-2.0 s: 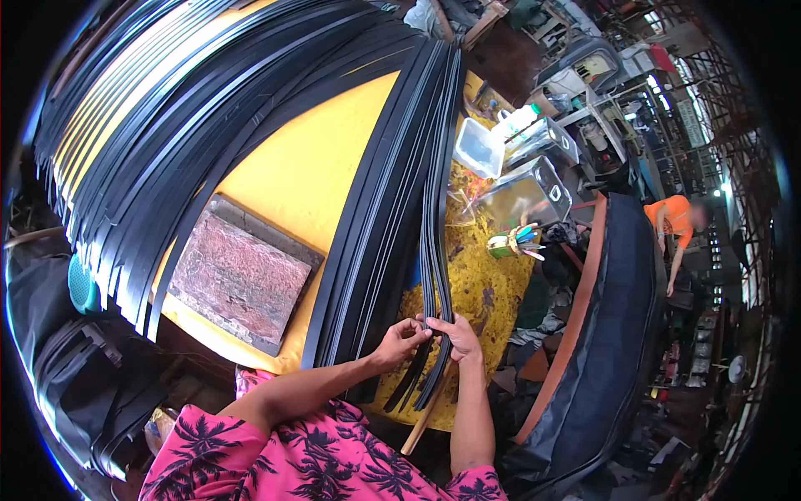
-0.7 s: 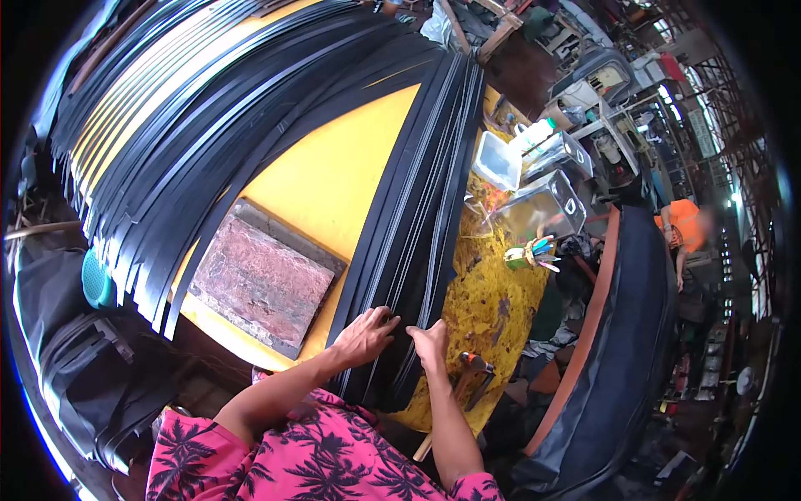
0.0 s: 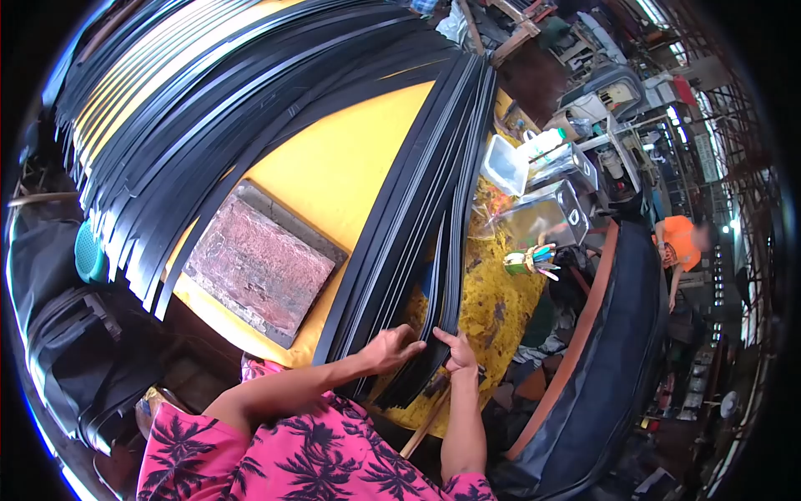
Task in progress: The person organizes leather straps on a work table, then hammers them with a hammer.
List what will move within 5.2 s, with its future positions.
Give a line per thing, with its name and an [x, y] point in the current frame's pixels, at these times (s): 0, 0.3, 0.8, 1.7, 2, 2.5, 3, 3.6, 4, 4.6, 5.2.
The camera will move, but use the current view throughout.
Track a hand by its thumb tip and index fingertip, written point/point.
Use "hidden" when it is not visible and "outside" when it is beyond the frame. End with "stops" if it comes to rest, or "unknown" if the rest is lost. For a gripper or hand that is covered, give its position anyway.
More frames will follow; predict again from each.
large bundle of black leather straps: [448, 219] [445, 224] [450, 225] [445, 216] [454, 216] [444, 220] [430, 222] stops
left hand: [423, 348]/[411, 339] [430, 348]/[418, 344] [430, 351]/[421, 340] [408, 313]/[414, 300] [408, 322]/[417, 308] [365, 305]/[374, 296] [362, 325]/[371, 319] [365, 333]/[378, 320] [372, 342]/[385, 328] [370, 341]/[383, 326] [369, 340]/[378, 322]
right hand: [435, 330]/[435, 319] [437, 328]/[438, 320] [425, 330]/[430, 328] [413, 324]/[419, 314] [428, 330]/[441, 323] [421, 331]/[458, 318] [403, 330]/[407, 323] [385, 330]/[392, 326] [396, 330]/[400, 321] [408, 333]/[405, 322] [395, 333]/[419, 318]

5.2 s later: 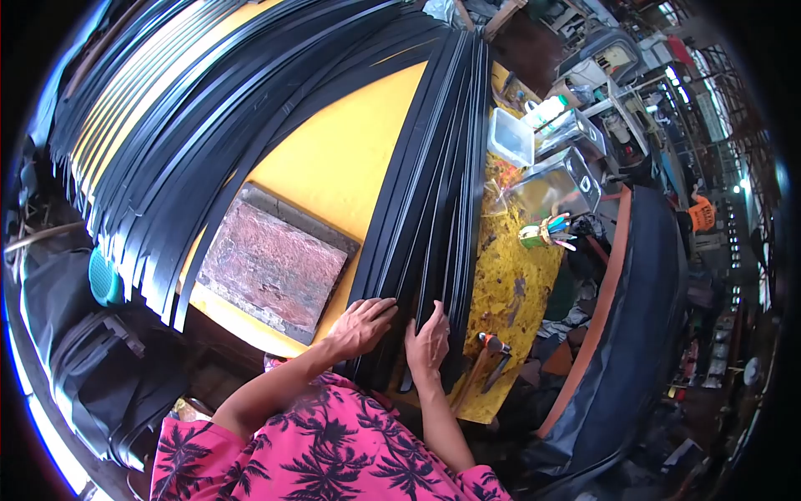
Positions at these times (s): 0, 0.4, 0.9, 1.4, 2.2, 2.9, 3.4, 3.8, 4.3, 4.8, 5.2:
left hand: [388, 328]/[396, 309] [387, 329]/[393, 307] [376, 325]/[388, 307] [378, 310]/[391, 290] [388, 327]/[402, 309] [389, 327]/[404, 311] [383, 328]/[405, 314] [381, 328]/[397, 310] [379, 327]/[388, 302] stops
right hand: [415, 319]/[438, 301] [421, 323]/[421, 320] [407, 317]/[414, 317] [397, 313]/[402, 313] [414, 314]/[416, 315] [416, 317]/[437, 304] [412, 331]/[413, 319] [396, 331]/[405, 325] [391, 326]/[410, 319] [384, 324]/[407, 320] [381, 327]/[396, 318]

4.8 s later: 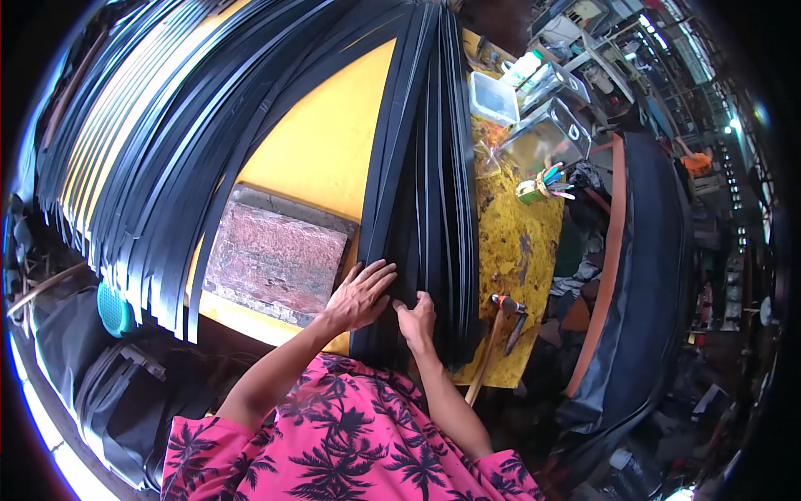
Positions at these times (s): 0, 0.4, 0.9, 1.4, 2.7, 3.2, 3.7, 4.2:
left hand: [387, 299]/[394, 272] [386, 299]/[393, 273] [385, 298]/[392, 273] [388, 297]/[391, 278] [373, 305]/[358, 279] [394, 310]/[389, 293] [396, 308]/[393, 300] [390, 313]/[366, 282]

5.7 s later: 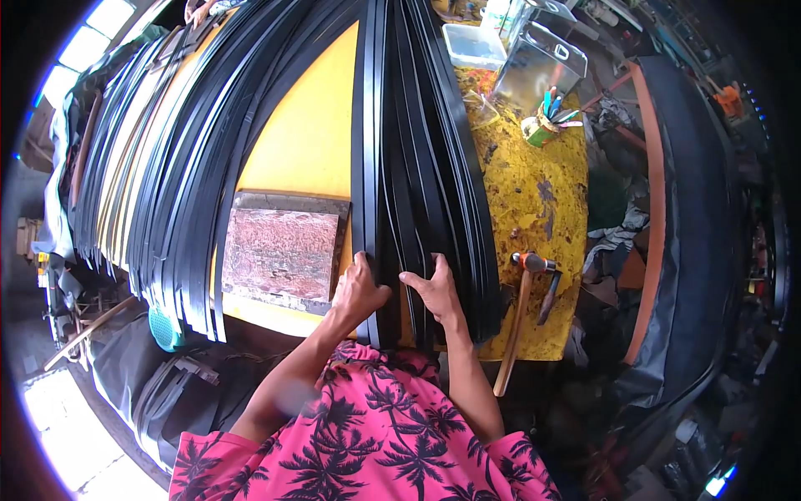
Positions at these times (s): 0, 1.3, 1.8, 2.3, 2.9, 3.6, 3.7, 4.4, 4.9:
large bundle of black leather straps: [413, 157] [411, 158] [410, 131] [408, 124] [389, 122] stops
small bunch of black leather straps: hidden hidden hidden hidden hidden [199, 183] [204, 185] [182, 185] [173, 193]
left hand: [384, 288]/[361, 258] [371, 285]/[343, 267] [377, 281]/[348, 263] [380, 283]/[354, 267] [285, 311]/[290, 292] [193, 319]/[195, 312] [195, 318]/[196, 311] [179, 311]/[181, 307] [173, 309]/[173, 305]
right hand: [403, 274]/[428, 253] [405, 274]/[425, 253] [397, 276]/[422, 246] [382, 298]/[393, 268] [276, 279]/[283, 275] [199, 306]/[206, 314] [206, 306]/[214, 317] [183, 303]/[192, 300] [184, 305]/[184, 302]

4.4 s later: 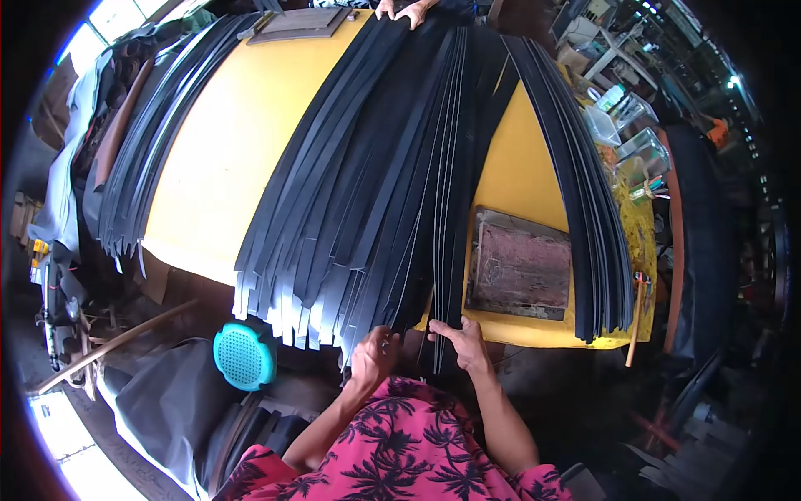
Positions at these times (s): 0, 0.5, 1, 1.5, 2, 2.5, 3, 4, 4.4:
small bunch of black leather straps: [451, 182] [451, 188] [454, 196] [459, 195] [460, 165] [458, 183] [476, 183] [477, 189] [469, 190]
left hand: [396, 336]/[389, 332] [393, 334]/[386, 329] [440, 353]/[440, 326] [397, 342]/[391, 328] [408, 339]/[398, 330] [435, 352]/[434, 340] [433, 342]/[428, 337] [426, 350]/[437, 343] [422, 351]/[436, 343]
right hand: [434, 323]/[437, 319] [445, 324]/[442, 320] [456, 320]/[459, 315] [459, 320]/[463, 311] [431, 326]/[437, 316] [457, 309]/[461, 307] [517, 295]/[514, 294] [460, 337]/[456, 329] [459, 333]/[453, 324]

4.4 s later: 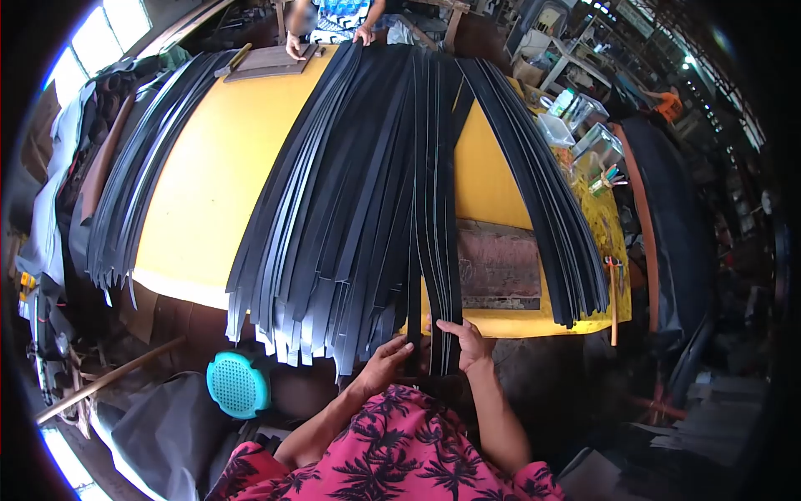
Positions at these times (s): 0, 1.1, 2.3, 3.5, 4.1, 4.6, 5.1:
small bunch of black leather straps: [433, 198] hidden hidden [492, 143] [486, 150] [503, 151] [502, 157]

